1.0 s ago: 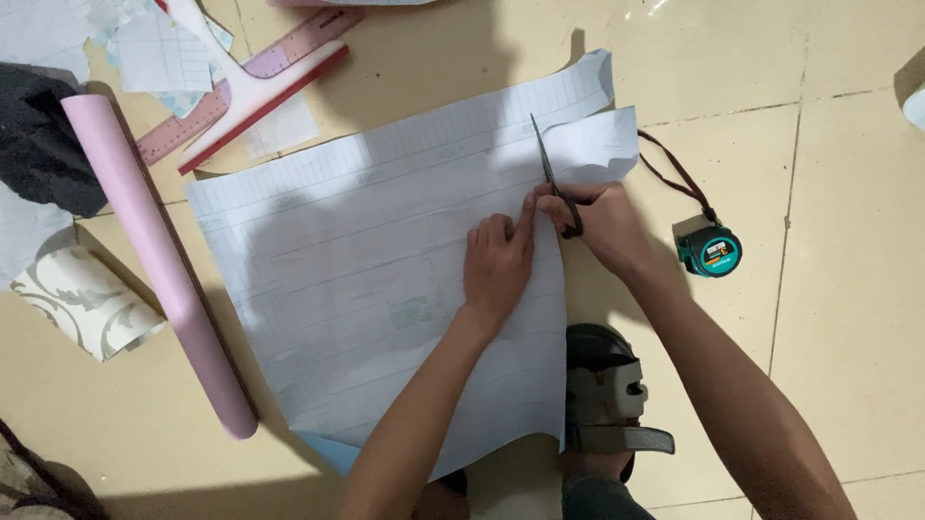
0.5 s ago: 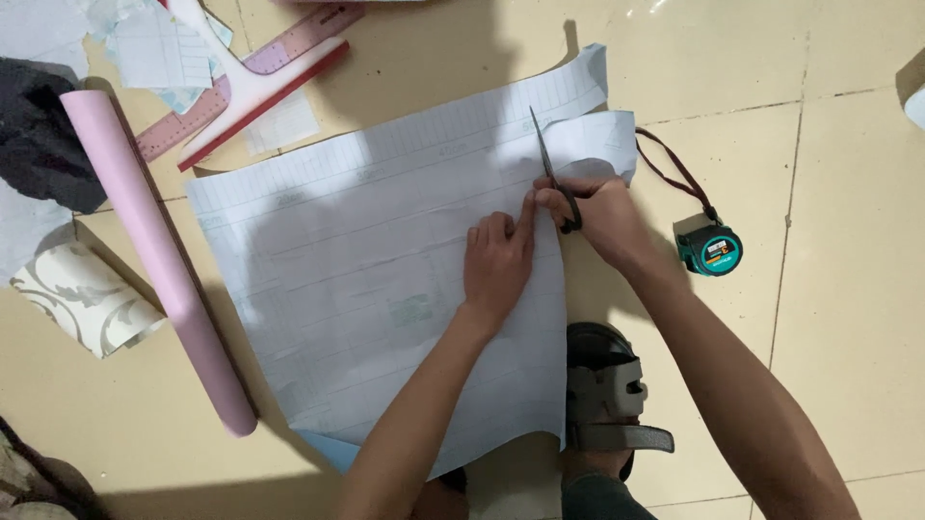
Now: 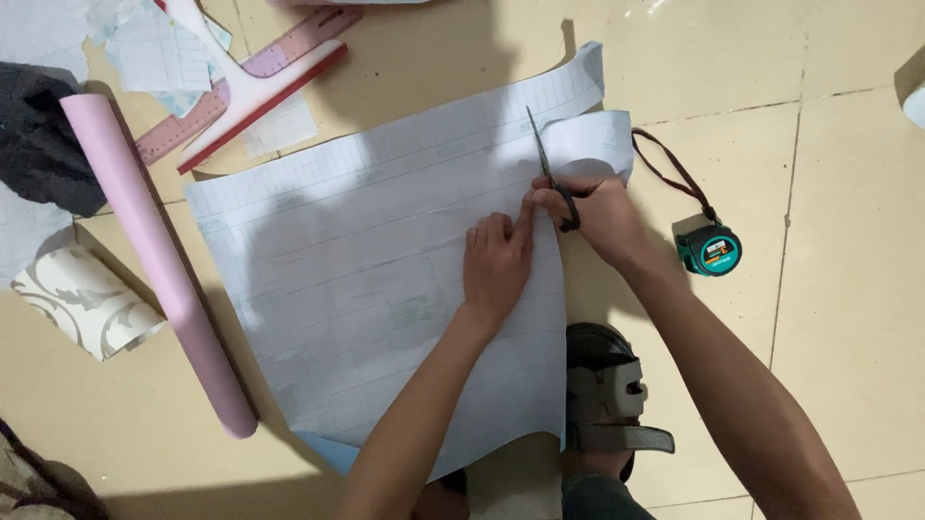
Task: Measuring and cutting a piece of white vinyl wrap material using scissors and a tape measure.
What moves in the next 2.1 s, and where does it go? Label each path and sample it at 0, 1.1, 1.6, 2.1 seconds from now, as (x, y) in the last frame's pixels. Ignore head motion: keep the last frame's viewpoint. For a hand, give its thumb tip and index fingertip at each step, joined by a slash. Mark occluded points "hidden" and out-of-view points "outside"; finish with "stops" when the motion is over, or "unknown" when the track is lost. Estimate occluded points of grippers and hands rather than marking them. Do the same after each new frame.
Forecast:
black-handled scissors: (551, 178) (681, 182) (652, 146) (670, 160)
small white vinyl offcut: hidden (585, 151) (589, 162) (597, 168)
left hand: (523, 230)/(532, 197) (526, 226)/(533, 192) (532, 193)/(531, 137) (532, 191)/(535, 122)
right hand: (529, 194)/(536, 191) (621, 202)/(652, 199) (620, 165)/(642, 165) (635, 176)/(653, 179)

